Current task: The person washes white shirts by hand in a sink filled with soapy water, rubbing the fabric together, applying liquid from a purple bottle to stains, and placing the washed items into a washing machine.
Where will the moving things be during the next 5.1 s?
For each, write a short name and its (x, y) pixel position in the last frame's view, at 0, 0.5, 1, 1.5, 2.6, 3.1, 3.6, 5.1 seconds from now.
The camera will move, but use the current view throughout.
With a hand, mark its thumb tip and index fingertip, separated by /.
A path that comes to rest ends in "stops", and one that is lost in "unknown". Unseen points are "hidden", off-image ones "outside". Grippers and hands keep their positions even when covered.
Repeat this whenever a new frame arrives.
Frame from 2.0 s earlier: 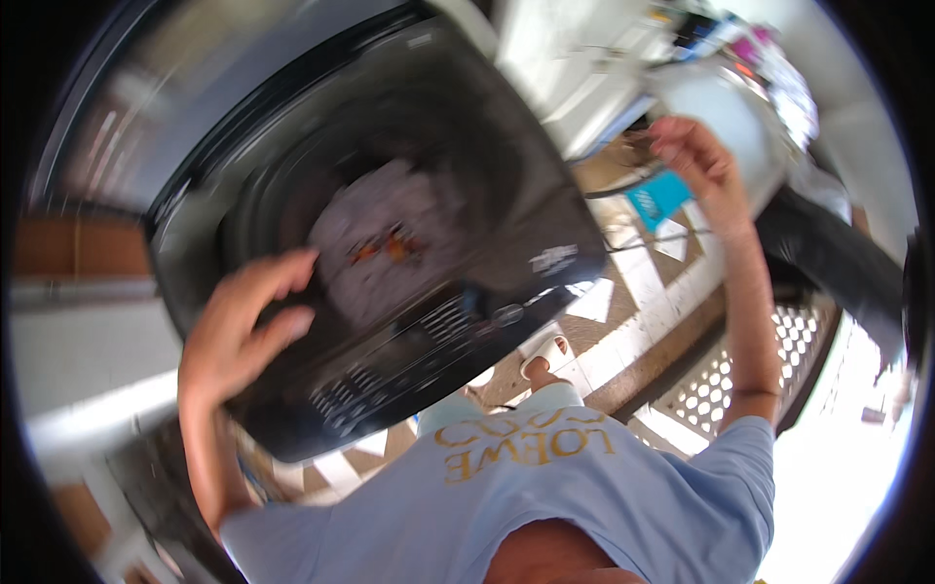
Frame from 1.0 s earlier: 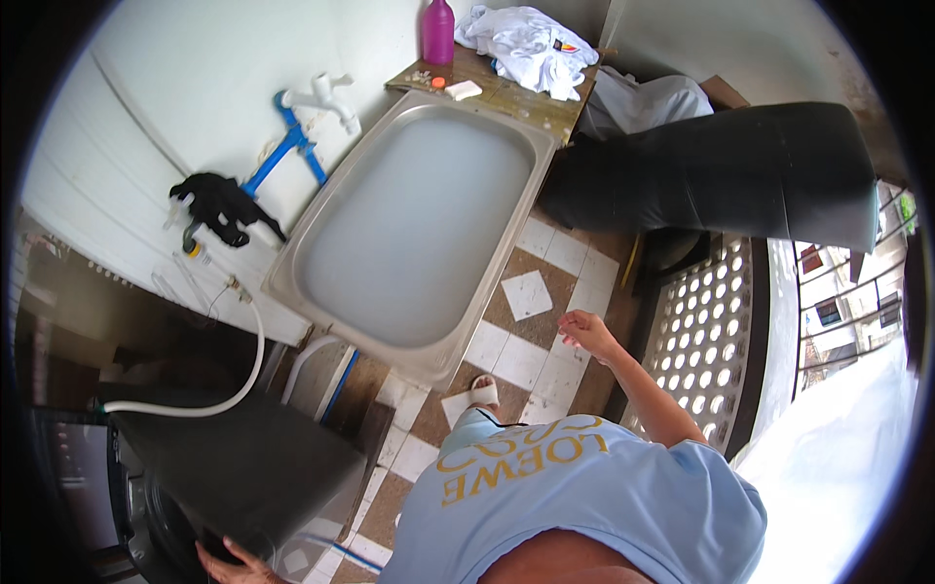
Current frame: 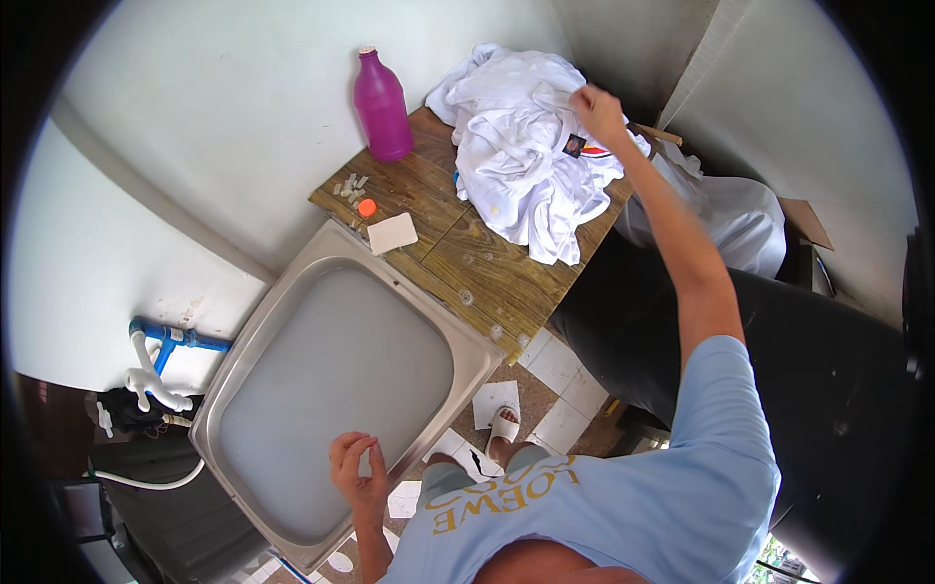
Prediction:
white T-shirt with large Dickies logo: (526, 143) (519, 143) (624, 95) (699, 63) (897, 309) (827, 374) (755, 455) (571, 412)
left hand: (372, 447)/(371, 442) (383, 367)/(385, 362) (531, 153)/(518, 114) outside unknown
right hand: (572, 93)/(577, 91) (569, 104)/(575, 101) (718, 27)/(708, 16) unknown

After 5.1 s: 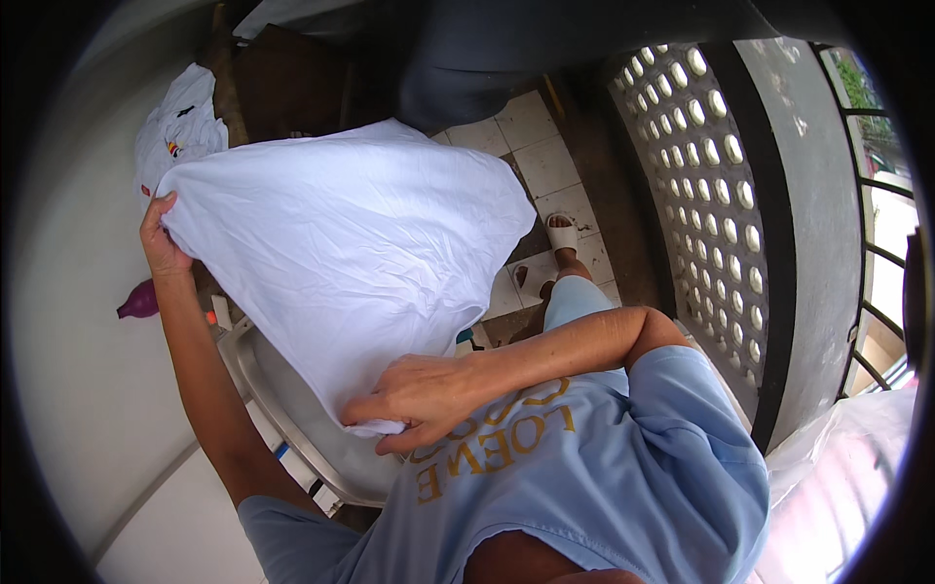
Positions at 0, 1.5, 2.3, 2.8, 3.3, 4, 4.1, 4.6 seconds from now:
white T-shirt with large Dickies logo: (358, 248) (194, 351) (281, 416) (258, 398) (259, 500) (362, 417) (362, 418) (353, 429)
left hand: (169, 195)/(178, 181) (226, 413)/(154, 406) (137, 411)/(136, 379) unknown

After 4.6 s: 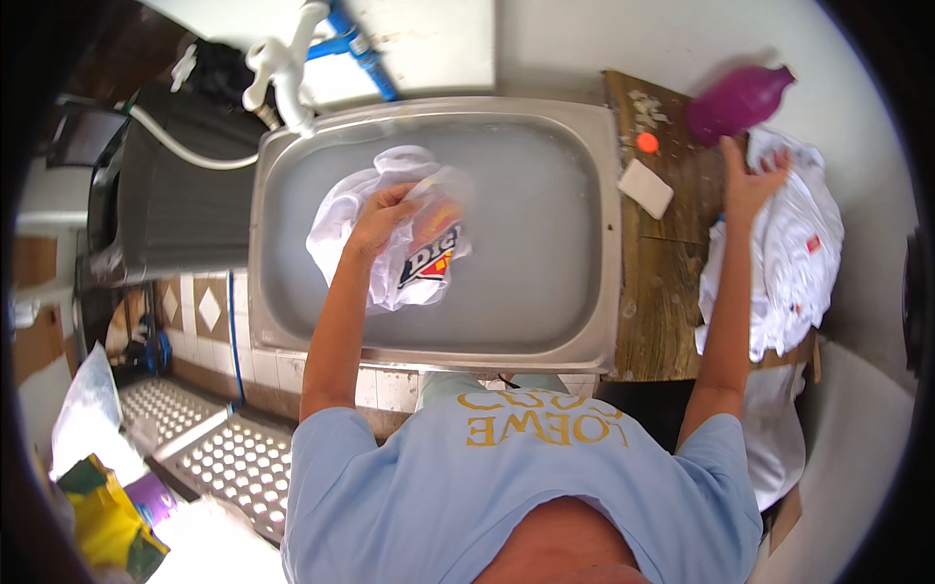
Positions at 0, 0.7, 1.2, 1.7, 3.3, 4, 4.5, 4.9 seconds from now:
white T-shirt with large Dickies logo: (387, 237) (378, 266) (370, 268) (356, 273) (361, 270) (353, 249) (351, 253) (353, 257)
purple plastic bottle: (736, 104) (722, 98) (442, 188) (431, 184) (438, 191) (521, 134) (734, 95) (723, 91)
left hand: (418, 207)/(427, 191) (404, 228)/(410, 212) (385, 224)/(391, 209) (382, 220)/(389, 209) (393, 216)/(400, 209) (282, 200)/(286, 188) (327, 224)/(307, 201) (337, 231)/(296, 197)
right hand: (712, 133)/(767, 138) (695, 101)/(742, 87) (489, 204)/(448, 143) (479, 182)/(424, 146) (494, 188)/(434, 154) (515, 193)/(549, 96) (708, 87)/(760, 93) (684, 125)/(746, 127)

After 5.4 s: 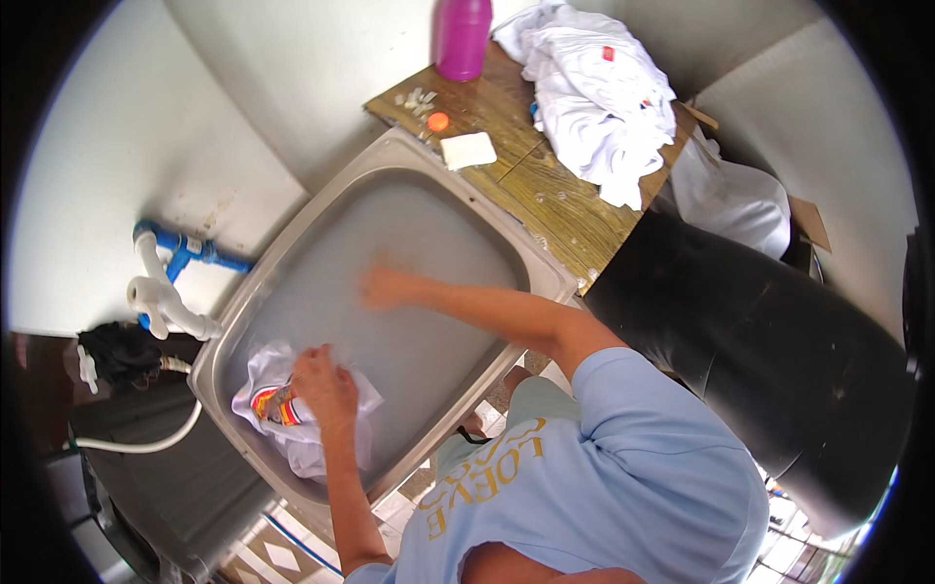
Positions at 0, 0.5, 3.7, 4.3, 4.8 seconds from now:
white Dickies T-shirt with red tag: (602, 102) (602, 102) (734, 236) (713, 245) (739, 359)
left hand: (332, 370)/(317, 345) (351, 329)/(350, 333) unknown
right hand: (370, 300)/(375, 295) (494, 167)/(477, 143) unknown

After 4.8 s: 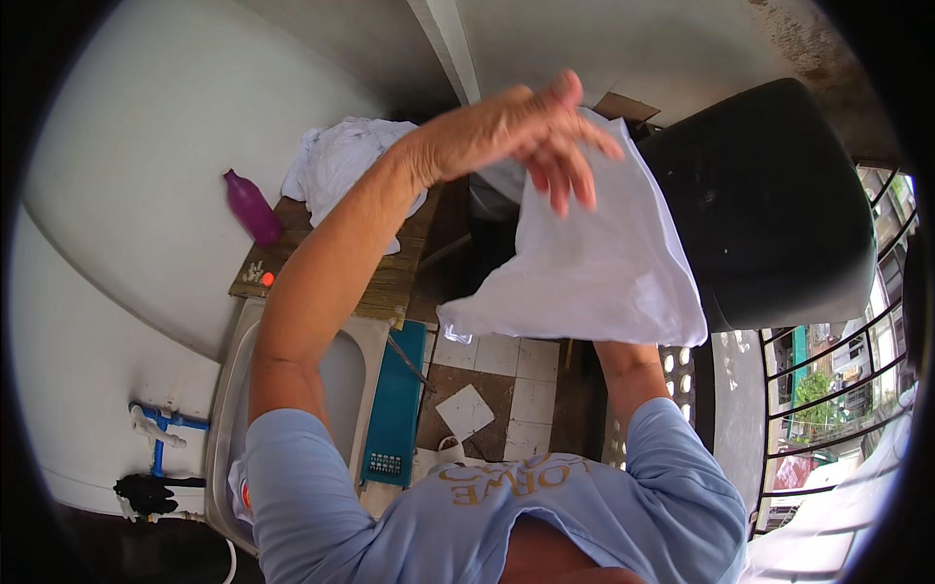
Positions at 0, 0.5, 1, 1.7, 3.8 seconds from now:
white Dickies T-shirt with red tag: (599, 263) (526, 260) (465, 257) (490, 232) (507, 207)
left hand: (526, 68)/(563, 128) (470, 153)/(485, 169) (402, 156)/(397, 142) (357, 208)/(349, 196) (401, 151)/(398, 151)
right hand: (557, 176)/(557, 175) (598, 225)/(556, 228) (572, 238)/(571, 230) (638, 95)/(636, 90) (647, 157)/(650, 143)

